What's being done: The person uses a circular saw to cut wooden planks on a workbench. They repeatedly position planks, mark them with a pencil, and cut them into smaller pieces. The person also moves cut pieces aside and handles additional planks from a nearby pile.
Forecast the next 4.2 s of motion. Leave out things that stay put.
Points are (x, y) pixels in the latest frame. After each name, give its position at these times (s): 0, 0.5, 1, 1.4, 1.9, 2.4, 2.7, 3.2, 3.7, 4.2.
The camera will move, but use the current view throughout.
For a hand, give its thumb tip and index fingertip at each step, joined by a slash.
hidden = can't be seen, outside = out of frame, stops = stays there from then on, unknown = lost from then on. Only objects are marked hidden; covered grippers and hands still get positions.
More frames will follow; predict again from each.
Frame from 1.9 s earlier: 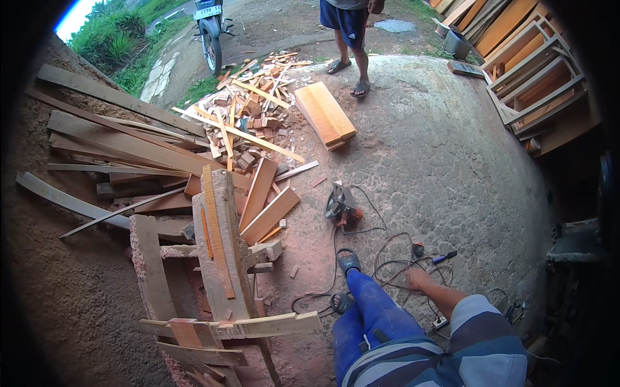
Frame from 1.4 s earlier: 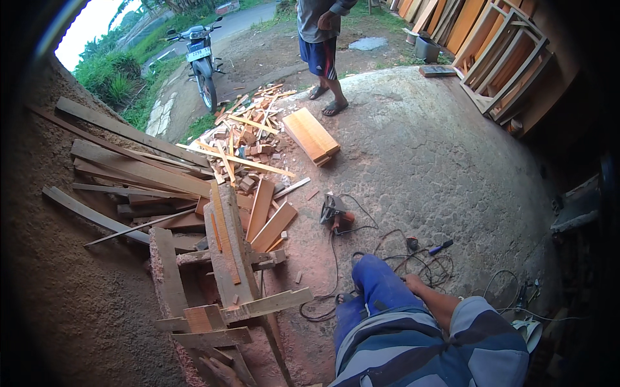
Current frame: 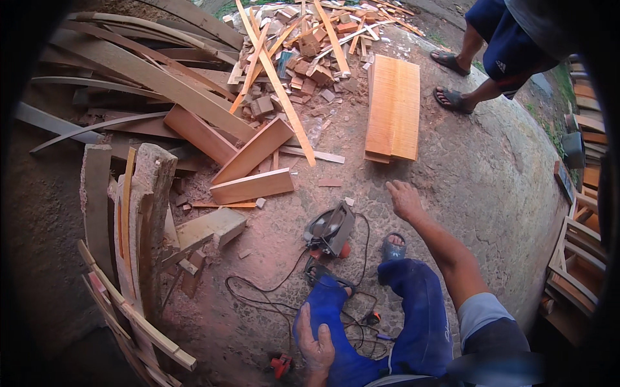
short orange cut plank: (254, 152) (254, 152) (254, 152) (254, 152) (254, 152) (254, 152) (258, 150) (192, 142) (203, 137) (199, 154)
short orange cut plank: (201, 135) (201, 135) (201, 135) (201, 135) (201, 135) (201, 135) (201, 135) (201, 135) (225, 142) (173, 171)
left hand: (323, 325)/(302, 307) (291, 262)/(274, 245) (307, 281)/(291, 263) (303, 288)/(284, 270) (253, 205)/(244, 198) (260, 147)/(244, 134) (263, 151)/(254, 141) (179, 139)/(171, 136) (202, 139)/(201, 138) (211, 165)/(198, 161)
right hand: (396, 200)/(389, 185) (371, 158)/(362, 147) (374, 154)/(367, 142) (376, 148)/(363, 133) (334, 159)/(328, 152) (330, 162)/(326, 149) stops

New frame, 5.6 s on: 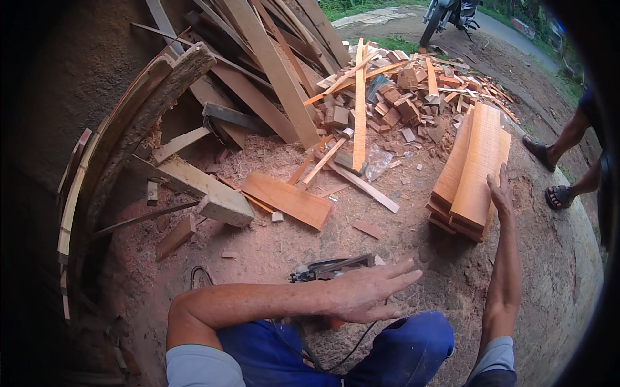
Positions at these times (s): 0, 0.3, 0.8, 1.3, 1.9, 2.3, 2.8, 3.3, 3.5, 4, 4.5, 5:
cross-shaped wooden square jig: hidden hidden (71, 173) (71, 173) (71, 173) (71, 172) (107, 99) (123, 108) (114, 106) stops
thin orange wooden strip: hidden hidden (122, 94) (122, 94) (122, 94) (122, 94) (122, 94) (122, 94) (122, 94) (122, 94) (115, 103) (61, 145)
left hand: (396, 311)/(415, 269) (330, 328)/(346, 296) (305, 334)/(308, 327) (67, 332)/(78, 331) (48, 261)/(54, 259) (57, 265)/(63, 261) (61, 268)/(67, 266) (65, 240)/(70, 239) (64, 231)/(70, 230) (58, 212)/(64, 210) (60, 184)/(67, 171) (65, 197)/(70, 180)
right hand: (489, 176)/(500, 165) (478, 173)/(480, 150) (362, 273)/(358, 245) (165, 339)/(175, 313) (81, 193)/(96, 193) (72, 188)/(82, 193) (116, 94)/(118, 98) (140, 91)/(142, 98) (129, 92)/(137, 95) (165, 120)/(184, 100) (146, 133)/(171, 119) (91, 136)/(102, 134)

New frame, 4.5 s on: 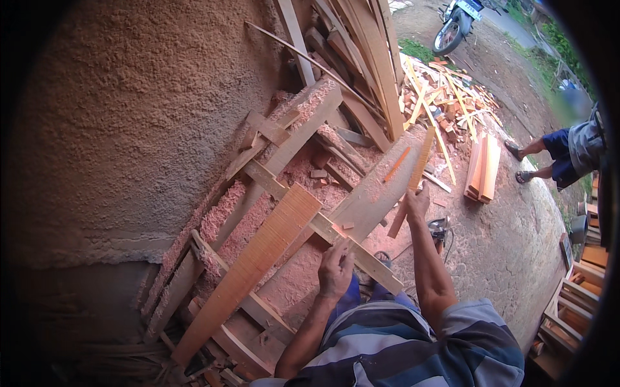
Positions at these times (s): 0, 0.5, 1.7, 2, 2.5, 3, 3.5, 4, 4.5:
thin orange wooden strip: (414, 181) (318, 218) (288, 237) (289, 232) (289, 232) (290, 226) (287, 232) (297, 219) (290, 222)
orange carpenter pencil: (396, 164) (396, 164) (396, 164) (396, 164) (396, 164) (401, 163) (327, 179) (228, 273) (228, 270)
left hand: (350, 253)/(345, 239) (294, 264)/(286, 245) (274, 262)/(267, 254) (271, 259)/(266, 250) (270, 261)/(265, 252) (271, 261)/(265, 252) (277, 254)/(270, 246) (286, 244)/(271, 237) (279, 243)/(260, 239)
right hand: (406, 189)/(422, 182) (335, 195)/(338, 188) (319, 195)/(324, 191) (318, 192)/(324, 192) (314, 194)/(319, 193) (405, 169)/(396, 160) (332, 176)/(333, 173) (238, 275)/(243, 269) (247, 276)/(252, 268)

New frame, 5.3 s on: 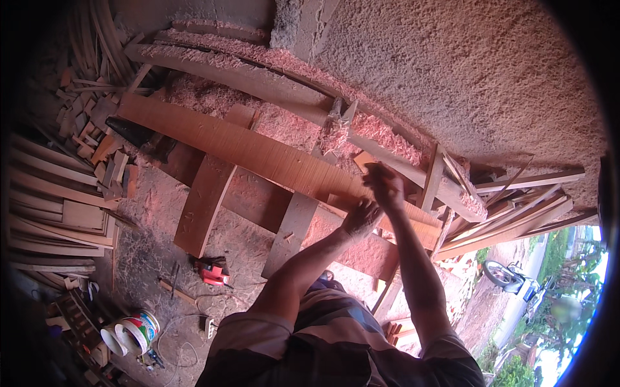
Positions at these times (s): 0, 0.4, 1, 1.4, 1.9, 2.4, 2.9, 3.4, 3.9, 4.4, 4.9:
long orange wooden plank: (281, 164) (281, 164) (281, 164) (284, 179) (284, 178) (331, 206) (382, 220) (390, 231) (399, 233) (409, 235) (409, 235)
cross-shaped wooden square jig: (459, 174) (459, 174) (459, 174) (459, 174) (456, 169) (520, 222) (477, 264) (424, 278) (416, 258) stops
thin orange wooden strip: (389, 221) (386, 186) (382, 165) stops
orange carpenter pencil: (380, 174) (423, 279) (413, 283) (456, 196) (457, 174) (506, 258) (457, 314) (382, 311) (375, 271) (400, 301) (407, 295)
left hand: (373, 221)/(378, 207) (372, 186)/(381, 177) (353, 149)/(355, 132) (255, 196)/(272, 149) (248, 182)/(280, 149) (282, 201)/(319, 171) (363, 234)/(399, 205) (384, 247)/(399, 220) (397, 247)/(411, 219) (390, 255)/(403, 226) (396, 250)/(414, 221)
right hand: (369, 171)/(364, 172) (414, 249)/(407, 243) (411, 265)/(400, 259) (448, 188)/(434, 187) (444, 162)/(440, 160) (493, 247)/(487, 243) (444, 310)/(436, 305) (365, 305)/(361, 305) (362, 269)/(357, 264) (393, 288)/(390, 282) (398, 285)/(394, 277)

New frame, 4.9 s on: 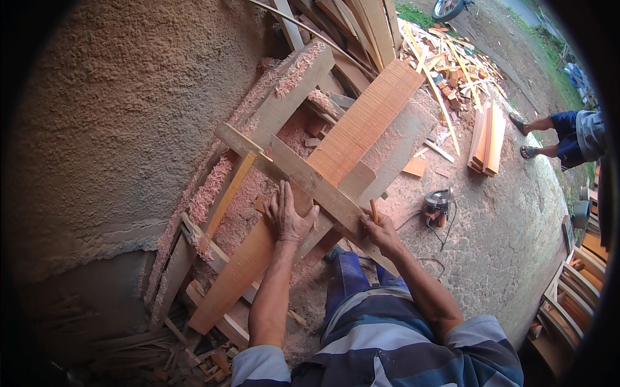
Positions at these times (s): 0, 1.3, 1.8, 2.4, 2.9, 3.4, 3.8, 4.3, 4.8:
long orange wooden plank: (305, 192) (305, 192) (305, 192) (305, 192) (294, 197) (292, 204) (280, 198) (283, 193) (287, 188)
cross-shaped wooden square jig: (323, 193) (320, 190) (322, 191) (324, 192) (340, 176) (375, 170) (317, 207) (286, 211) (283, 211)
orange carpenter pencil: (374, 214) (336, 163) (324, 168) (362, 197) (383, 195) (420, 207) (365, 228) (326, 222) (323, 221)
left hand: (315, 209)/(285, 182) (320, 204)/(287, 182) (322, 205)/(287, 182) (318, 206)/(287, 182) (298, 244)/(272, 206) (284, 247)/(277, 211) (277, 236)/(259, 205) (290, 225)/(254, 202) (280, 222)/(253, 204)
right hand: (361, 216)/(355, 211) (320, 162)/(320, 161) (322, 169)/(326, 171) (360, 196)/(363, 194) (377, 190)/(382, 193) (413, 197)/(417, 207) (357, 222)/(363, 225) (317, 223)/(321, 223) (313, 221)/(318, 220)

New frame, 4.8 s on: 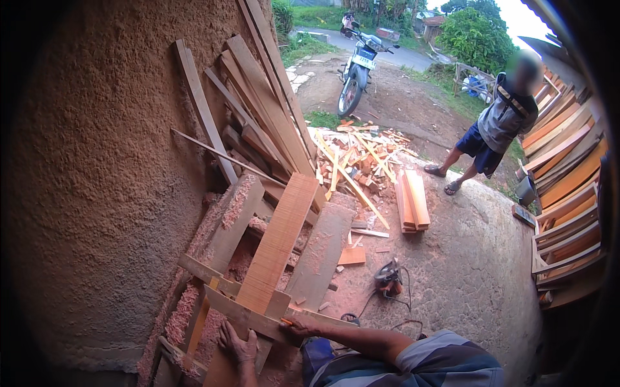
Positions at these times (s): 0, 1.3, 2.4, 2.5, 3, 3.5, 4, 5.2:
cross-shaped wooden square jig: (252, 321) (255, 319) (256, 320) (256, 319) (258, 321) (251, 327) (216, 339) (251, 324)
orange carpenter pencil: (289, 322) (292, 317) (292, 318) (291, 318) (315, 257) (326, 239) stops
circular saw: (389, 280) (389, 280) (389, 280) (389, 280) (389, 280) (389, 280) (389, 280) (408, 283)
left hand: (252, 333)/(224, 321) (254, 331)/(226, 319) (254, 331)/(226, 319) (253, 330)/(226, 319) (255, 330)/(227, 321) (245, 335)/(218, 325) (228, 338)/(202, 326) (249, 336)/(219, 325)
right hand: (280, 324)/(284, 324) (282, 322)/(293, 326) (282, 323)/(293, 326) (283, 323)/(292, 326) (322, 261)/(317, 257) (341, 263)/(337, 251) (373, 309)/(373, 307) (414, 281)/(407, 274)

